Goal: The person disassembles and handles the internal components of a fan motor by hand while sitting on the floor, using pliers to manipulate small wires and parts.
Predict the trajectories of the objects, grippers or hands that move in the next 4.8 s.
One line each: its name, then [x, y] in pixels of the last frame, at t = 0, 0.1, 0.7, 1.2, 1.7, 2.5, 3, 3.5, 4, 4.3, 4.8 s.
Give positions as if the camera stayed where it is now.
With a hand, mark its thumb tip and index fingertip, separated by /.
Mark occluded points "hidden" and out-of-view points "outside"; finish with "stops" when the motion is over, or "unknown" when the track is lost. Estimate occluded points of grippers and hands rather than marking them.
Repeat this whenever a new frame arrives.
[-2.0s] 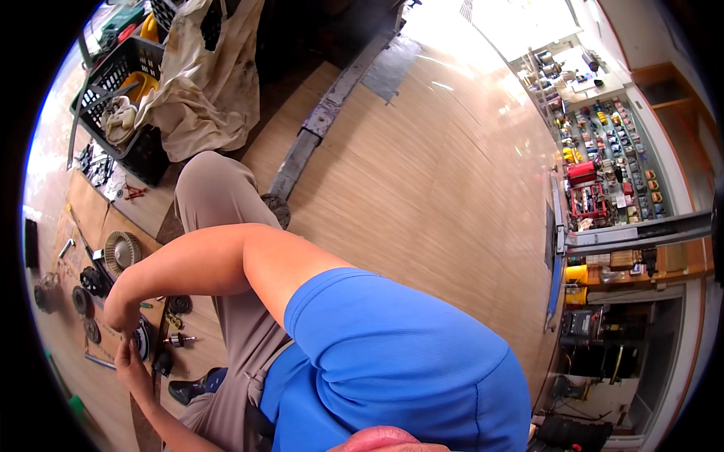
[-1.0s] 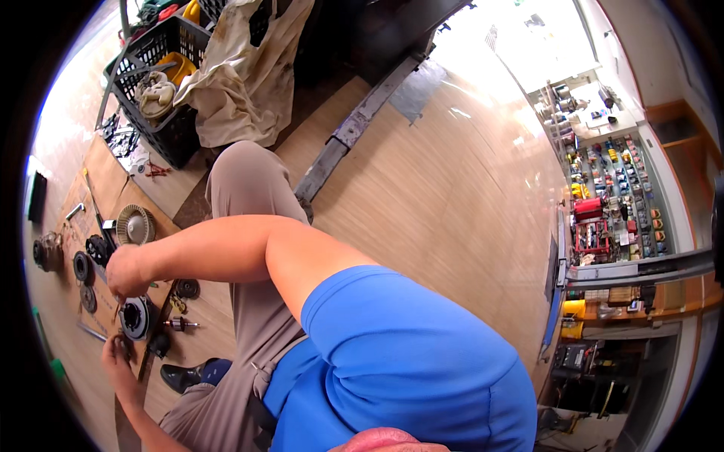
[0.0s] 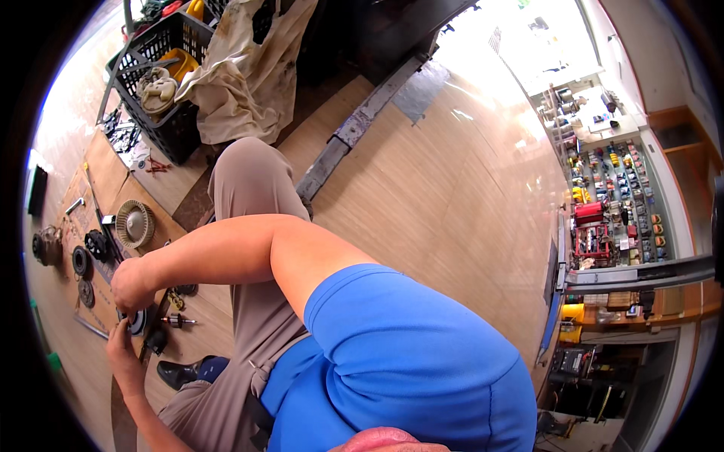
red and black wires with connector: [127, 319] [126, 321] [125, 313] [122, 318] [121, 317] [124, 303] [124, 294] [121, 293] [111, 292] [99, 309] [95, 310]
left hand: [127, 337]/[127, 320] [130, 341]/[129, 323] [124, 334]/[123, 320] [121, 335]/[121, 323] [124, 323]/[124, 315] [128, 310]/[125, 301] [127, 309]/[128, 298] [124, 303]/[124, 297] [112, 308]/[110, 298] [95, 307]/[102, 305] [90, 304]/[96, 297]
right hand: [135, 321]/[133, 310] [139, 326]/[137, 313] [133, 320]/[132, 309] [128, 323]/[128, 316] [135, 306]/[133, 298] [133, 290]/[132, 293] [125, 287]/[124, 282] [123, 291]/[125, 282] [128, 281]/[124, 282] [121, 309]/[119, 306] [110, 321]/[106, 315]

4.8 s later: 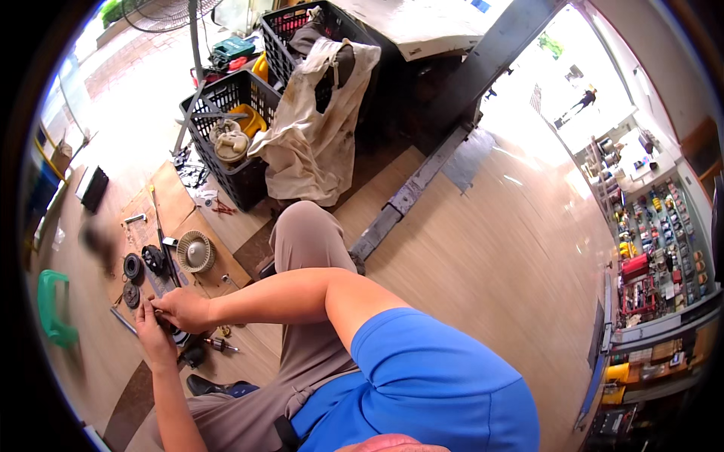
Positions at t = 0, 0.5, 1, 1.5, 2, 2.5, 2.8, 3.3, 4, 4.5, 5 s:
red and black wires with connector: [149, 305] [135, 309] [130, 313] [130, 313] [158, 329] [149, 315] [136, 295] [140, 301] [151, 302] [183, 319] [181, 315]
left hand: [144, 299]/[152, 296] [119, 305]/[128, 303] [110, 307]/[121, 315] [114, 308]/[123, 312] [111, 308]/[125, 310] [117, 301]/[129, 294] [143, 303]/[151, 293] [152, 306]/[159, 305] [165, 319]/[166, 318] [190, 340]/[186, 339] [193, 333]/[184, 334]
right hand: [163, 318]/[160, 313] [151, 320]/[146, 315] [156, 337]/[152, 335] [157, 340]/[152, 338] [163, 330]/[162, 334] [163, 322]/[165, 327] [158, 309]/[160, 316] [160, 309]/[164, 317] [174, 312]/[175, 307] [180, 308]/[175, 295] [184, 309]/[187, 299]

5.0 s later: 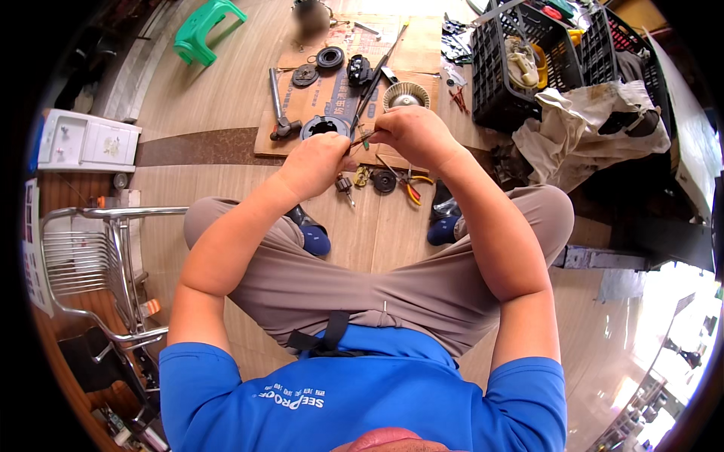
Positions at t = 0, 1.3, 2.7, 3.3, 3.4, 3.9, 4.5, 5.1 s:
red and black wires with connector: [361, 140] [335, 139] [346, 132] [350, 134] [341, 133] [362, 123] [370, 126] [367, 119]
left hand: [352, 164]/[342, 156] [321, 156]/[314, 157] [341, 142]/[342, 143] [329, 138]/[337, 134] [326, 137]/[335, 134] [350, 132]/[355, 126] [363, 132]/[364, 129] [361, 124]/[354, 127]
right hand: [373, 140]/[383, 136] [352, 163]/[358, 156] [346, 154]/[359, 150] [360, 147]/[369, 140] [360, 145]/[367, 140] [375, 131]/[376, 122] [375, 126]/[377, 122] [374, 123]/[382, 125]

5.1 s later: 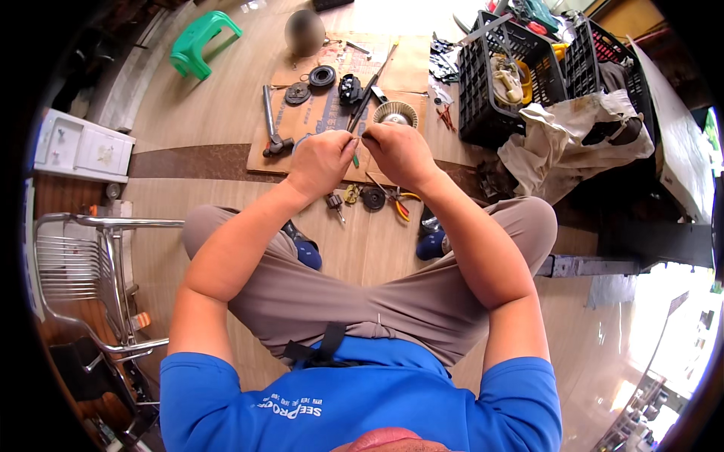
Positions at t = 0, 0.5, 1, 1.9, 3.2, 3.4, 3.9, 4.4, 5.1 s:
red and black wires with connector: [360, 137] [347, 128] [335, 136] [325, 133] [331, 138] [334, 143] [346, 145] stops
left hand: [354, 142]/[347, 144] [343, 122]/[345, 135] [333, 113]/[340, 123] [300, 94]/[314, 103] [327, 120]/[330, 136] [334, 128]/[338, 141] [343, 141]/[348, 165] [344, 155]/[349, 155] [339, 158]/[341, 150]
right hand: [366, 141]/[374, 143] [350, 141]/[347, 130] [337, 142]/[332, 127] [326, 150]/[330, 137] [344, 164]/[345, 154] [345, 161]/[346, 151] [346, 154]/[355, 145] [353, 153]/[359, 145] [364, 143]/[371, 139]

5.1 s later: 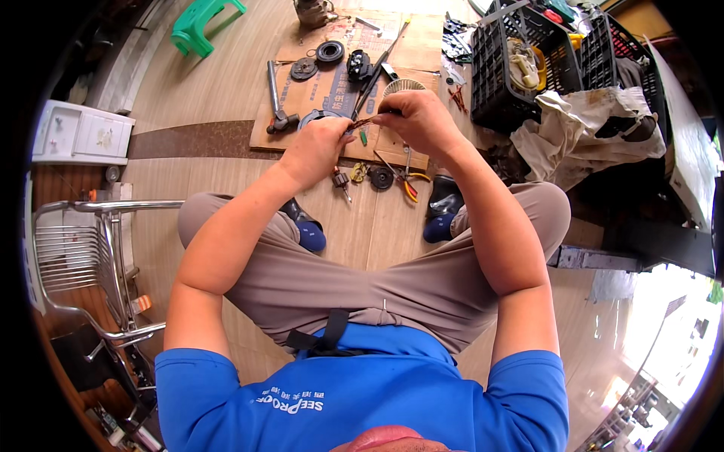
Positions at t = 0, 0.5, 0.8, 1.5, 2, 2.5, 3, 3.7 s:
red and black wires with connector: [361, 123] [365, 122] [353, 150] [353, 145] [357, 142] [358, 142] [361, 137] [363, 139]
left hand: [349, 135]/[350, 127] [348, 132]/[346, 133] [337, 157]/[336, 159] [329, 150]/[332, 142] [339, 145]/[338, 146] [339, 143]/[336, 142] [342, 148]/[339, 136] [346, 148]/[344, 143]
right hand: [377, 119]/[384, 116] [380, 131]/[377, 108] [371, 153]/[379, 148] [367, 151]/[378, 151] [374, 143]/[383, 141] [382, 141]/[386, 137] stops

